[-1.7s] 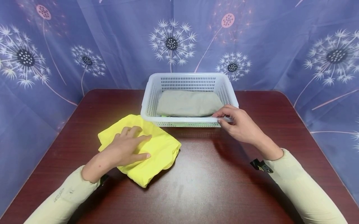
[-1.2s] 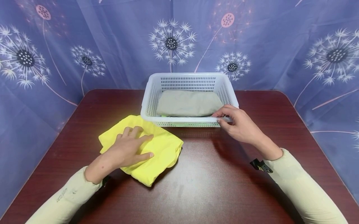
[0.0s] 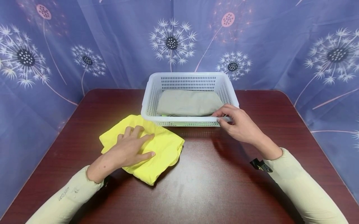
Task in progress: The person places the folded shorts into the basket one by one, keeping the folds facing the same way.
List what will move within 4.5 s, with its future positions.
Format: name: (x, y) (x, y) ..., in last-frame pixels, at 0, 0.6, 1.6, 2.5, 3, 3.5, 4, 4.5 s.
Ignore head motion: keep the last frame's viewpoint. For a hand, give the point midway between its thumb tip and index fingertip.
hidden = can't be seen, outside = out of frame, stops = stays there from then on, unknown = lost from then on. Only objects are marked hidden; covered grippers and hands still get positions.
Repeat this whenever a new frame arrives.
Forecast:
folded yellow shorts: (144, 148) (146, 150) (153, 153) (155, 154) (157, 155) (161, 157) stops
left hand: (155, 145) (159, 146) (166, 148) (166, 148) (169, 149) (173, 151) stops

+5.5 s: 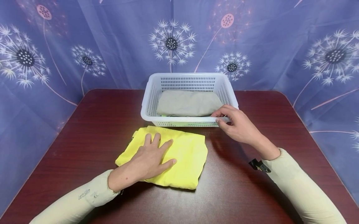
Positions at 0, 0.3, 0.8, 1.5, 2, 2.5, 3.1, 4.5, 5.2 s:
left hand: (175, 151) (175, 151) (172, 151) (166, 148) (164, 146) (163, 143) (159, 138) (153, 131) (149, 131)
right hand: (217, 119) (218, 119) (218, 119) (220, 119) (222, 118) (223, 120) (221, 127) (215, 135) (213, 136)

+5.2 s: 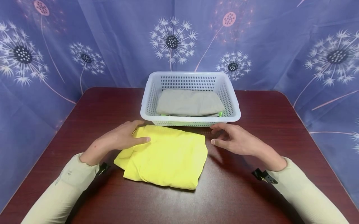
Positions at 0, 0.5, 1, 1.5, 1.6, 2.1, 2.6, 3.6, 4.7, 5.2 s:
folded yellow shorts: (164, 157) (164, 158) (164, 158) (165, 159) (165, 159) (166, 159) (166, 160) (167, 162) (171, 161) (172, 160)
left hand: (148, 131) (146, 134) (147, 139) (147, 140) (148, 140) (148, 140) (148, 140) (149, 142) (149, 139) (151, 136)
right hand: (213, 136) (210, 139) (207, 145) (205, 151) (204, 153) (201, 151) (200, 149) (202, 149) (205, 146) (208, 144)

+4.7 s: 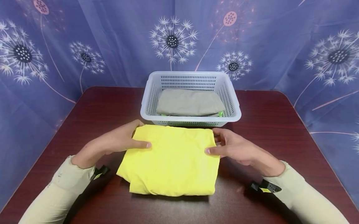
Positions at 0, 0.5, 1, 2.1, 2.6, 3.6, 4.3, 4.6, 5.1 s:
folded yellow shorts: (171, 161) (173, 160) (175, 158) (181, 142) (183, 133) (187, 113) (188, 101) (189, 97) (188, 94)
left hand: (149, 139) (151, 136) (155, 131) (159, 117) (160, 108) (163, 94) (163, 85) (163, 82) (162, 79)
right hand: (205, 146) (208, 144) (211, 140) (219, 124) (219, 115) (222, 97) (222, 84) stops

